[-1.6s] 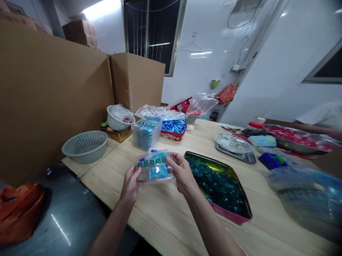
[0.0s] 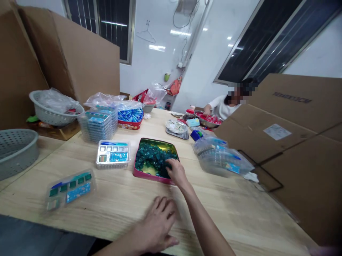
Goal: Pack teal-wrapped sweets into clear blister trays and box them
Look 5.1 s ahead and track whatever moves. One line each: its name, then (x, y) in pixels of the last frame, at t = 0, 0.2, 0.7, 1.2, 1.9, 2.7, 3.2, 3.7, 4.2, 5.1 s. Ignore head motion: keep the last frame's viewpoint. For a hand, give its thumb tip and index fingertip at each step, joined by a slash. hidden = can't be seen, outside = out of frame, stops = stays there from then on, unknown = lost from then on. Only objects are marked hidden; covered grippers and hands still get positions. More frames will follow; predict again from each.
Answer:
clear plastic blister tray: (156, 212) (145, 207) (139, 212) (139, 212) (139, 212) (139, 212) (139, 212) (139, 212) (139, 212) (132, 215)
teal-wrapped square sweet: hidden hidden (150, 201) (147, 210) (145, 205) (141, 202) (139, 195) (139, 185) (139, 190) (139, 191)
left hand: (180, 243)/(179, 214) (152, 238)/(157, 212) (149, 197)/(151, 197) (133, 200)/(135, 204) (144, 207)/(145, 205) (140, 201)/(138, 202) (137, 195)/(136, 195) (135, 186)/(139, 186) (134, 190)/(138, 191) (133, 195)/(139, 195)
right hand: (168, 167)/(164, 163) (165, 168)/(161, 165) (148, 196)/(151, 194) (152, 211)/(146, 209) (146, 205)/(146, 199) (143, 201)/(143, 197) (142, 193)/(145, 189) (144, 183)/(141, 184) (144, 191)/(138, 188) (146, 175)/(142, 177)

